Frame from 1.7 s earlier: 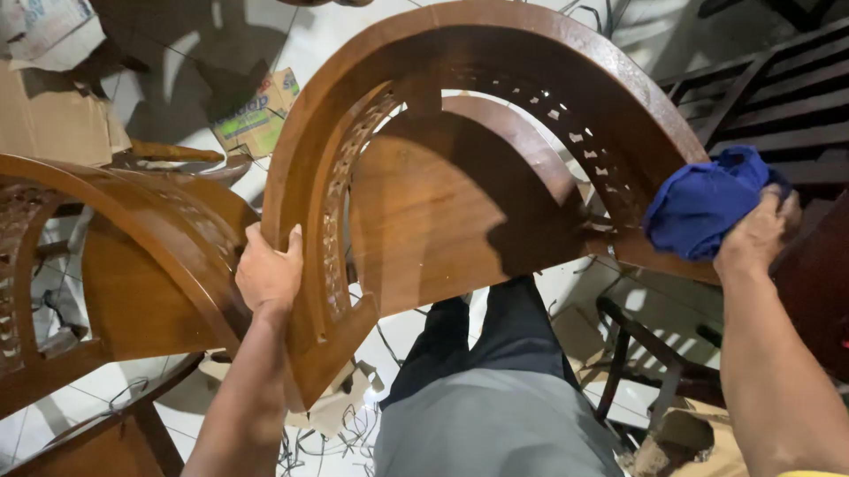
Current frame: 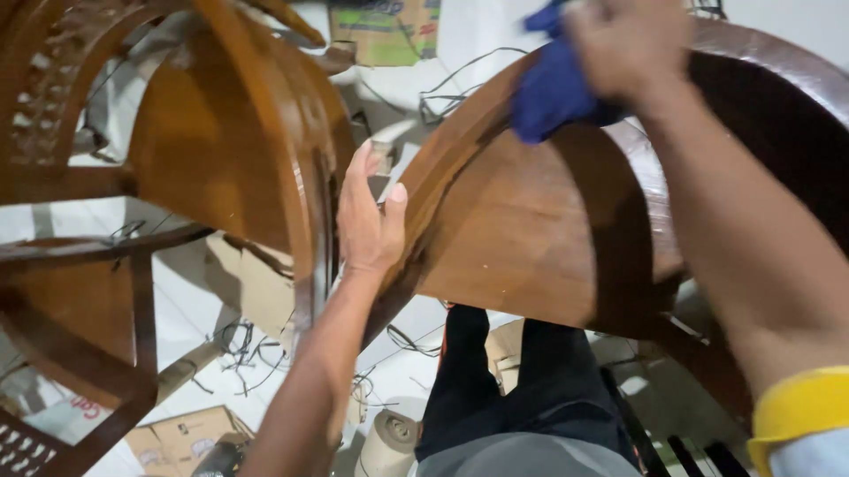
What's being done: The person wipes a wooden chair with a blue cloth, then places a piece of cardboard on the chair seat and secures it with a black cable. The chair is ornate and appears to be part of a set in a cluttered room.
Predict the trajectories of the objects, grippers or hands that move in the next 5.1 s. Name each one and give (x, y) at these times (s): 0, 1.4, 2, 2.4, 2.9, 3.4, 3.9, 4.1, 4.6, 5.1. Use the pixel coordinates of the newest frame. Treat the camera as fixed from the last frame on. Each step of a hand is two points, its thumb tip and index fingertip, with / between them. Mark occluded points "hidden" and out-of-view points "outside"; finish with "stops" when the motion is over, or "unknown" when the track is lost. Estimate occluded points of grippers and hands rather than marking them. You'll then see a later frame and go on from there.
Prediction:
blue cloth: (557, 86) (640, 274) (489, 224) (596, 189) (580, 300) (537, 178) (448, 251) (496, 265) (573, 306) (606, 397)
carved round-backed wooden chair: (557, 212) (578, 213) (580, 190) (585, 203) (579, 210) (570, 198) (554, 199) (560, 211) (575, 218) (601, 241)
left hand: (394, 189)/(363, 146) (440, 197)/(415, 160) (416, 195)/(386, 157) (415, 191)/(379, 159) (417, 193)/(387, 157) (428, 198)/(401, 158) (430, 181)/(411, 152) (426, 183)/(404, 154) (424, 181)/(397, 156) (442, 182)/(411, 153)
right hand: (572, 4)/(591, 25) (625, 264)/(668, 262) (464, 236)/(465, 207) (606, 176)/(614, 152) (568, 303)/(587, 284) (529, 151)/(526, 127) (437, 266)/(425, 250) (488, 292)/(480, 274) (585, 311)/(592, 294) (658, 386)/(647, 376)

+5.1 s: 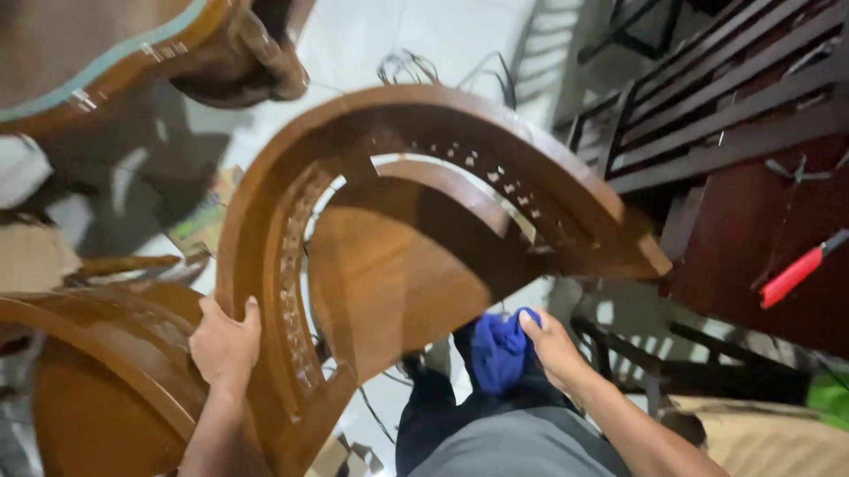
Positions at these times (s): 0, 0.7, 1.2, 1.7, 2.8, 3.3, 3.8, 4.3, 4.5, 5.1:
blue cloth: (501, 350) (456, 307) (450, 322) (513, 291) (490, 212) (394, 178) (513, 245) (438, 184) (373, 202) (332, 230)
carved round-backed wooden chair: (411, 252) (429, 264) (429, 264) (429, 264) (412, 239) (407, 242) (401, 248) (401, 244) (397, 245) (372, 253)
left hand: (251, 303)/(216, 301) (469, 309)/(460, 320) (482, 361)/(467, 339) (294, 301)/(284, 291) (257, 323)/(212, 299) (256, 325)/(211, 301) (257, 320)/(210, 296) (263, 320)/(209, 298) (265, 317)/(211, 297) (249, 306)/(217, 293)
right hand: (521, 313)/(514, 312) (493, 343)/(488, 316) (488, 367)/(506, 290) (595, 297)/(593, 298) (469, 187)/(475, 187) (409, 171)/(395, 150) (560, 269)/(590, 246) (423, 186)/(422, 153) (355, 222)/(337, 183) (299, 270)/(298, 260)

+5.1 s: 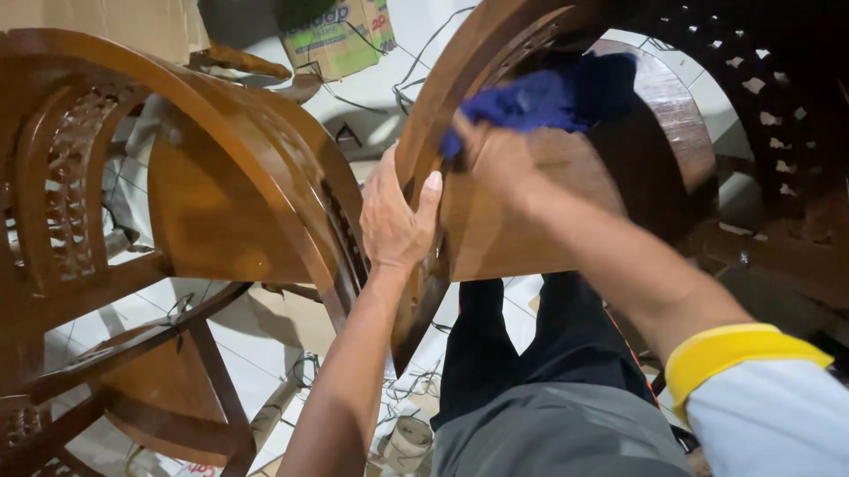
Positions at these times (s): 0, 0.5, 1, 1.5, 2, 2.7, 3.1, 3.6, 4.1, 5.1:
blue cloth: (524, 106) (480, 216) (472, 199) (483, 140) (457, 220) (465, 141) (524, 57) (440, 253) (506, 93) hidden
carved round-backed wooden chair: (577, 159) (593, 166) (582, 152) (574, 148) (585, 146) (589, 148) (586, 151) (583, 150) (589, 156) (605, 159)
right hand: (465, 144)/(464, 130) (444, 318)/(413, 294) (435, 256)/(433, 253) (531, 55)/(522, 55) (459, 202)/(461, 206) (470, 132)/(474, 103) (536, 58)/(532, 35) (425, 297)/(425, 299) (545, 72)/(531, 53) unknown

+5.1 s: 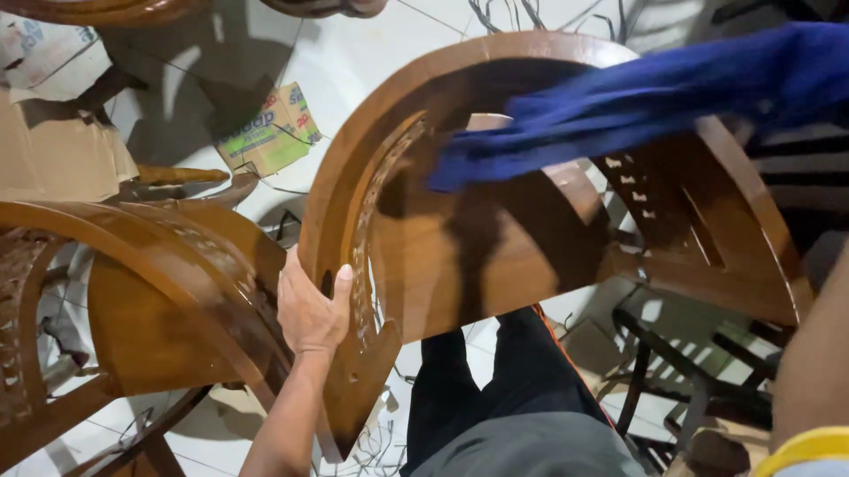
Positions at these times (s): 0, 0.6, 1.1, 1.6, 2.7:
blue cloth: hidden (457, 85) (270, 346) outside (398, 319)
carved round-backed wooden chair: (497, 219) (494, 212) (473, 232) (473, 232) (468, 240)
left hand: (346, 272)/(295, 247) (342, 276)/(289, 256) (316, 379)/(275, 364) (397, 434)/(410, 406) (304, 362)/(293, 335)

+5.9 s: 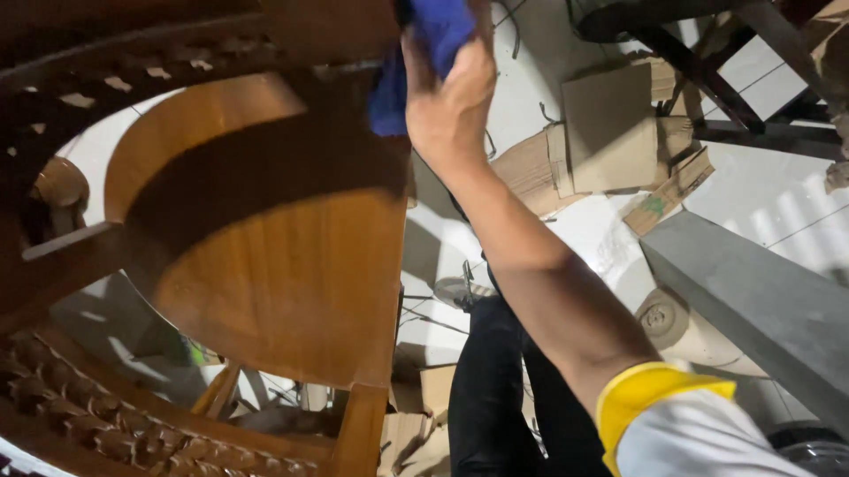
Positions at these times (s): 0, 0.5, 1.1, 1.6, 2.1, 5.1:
blue cloth: (422, 53) (455, 211) outside outside outside outside
carved round-backed wooden chair: hidden hidden (205, 265) outside outside outside
right hand: (411, 27)/(429, 27) (445, 189)/(446, 186) unknown

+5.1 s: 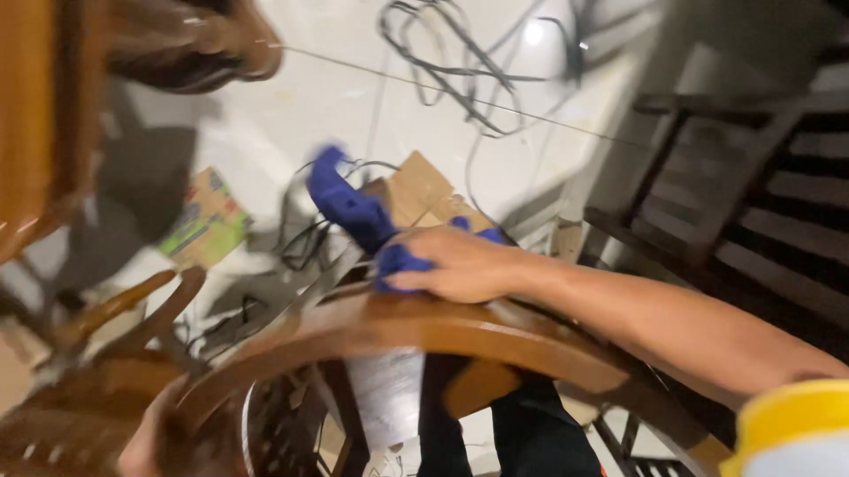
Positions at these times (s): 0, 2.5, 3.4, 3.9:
blue cloth: (371, 228) (515, 294) outside outside
carved round-backed wooden chair: (424, 384) (404, 377) outside outside
left hand: (242, 405)/(210, 385) outside outside outside/(148, 475)
right hand: (393, 279)/(388, 275) (428, 246)/(477, 257) outside/(77, 434) (10, 456)/(40, 366)

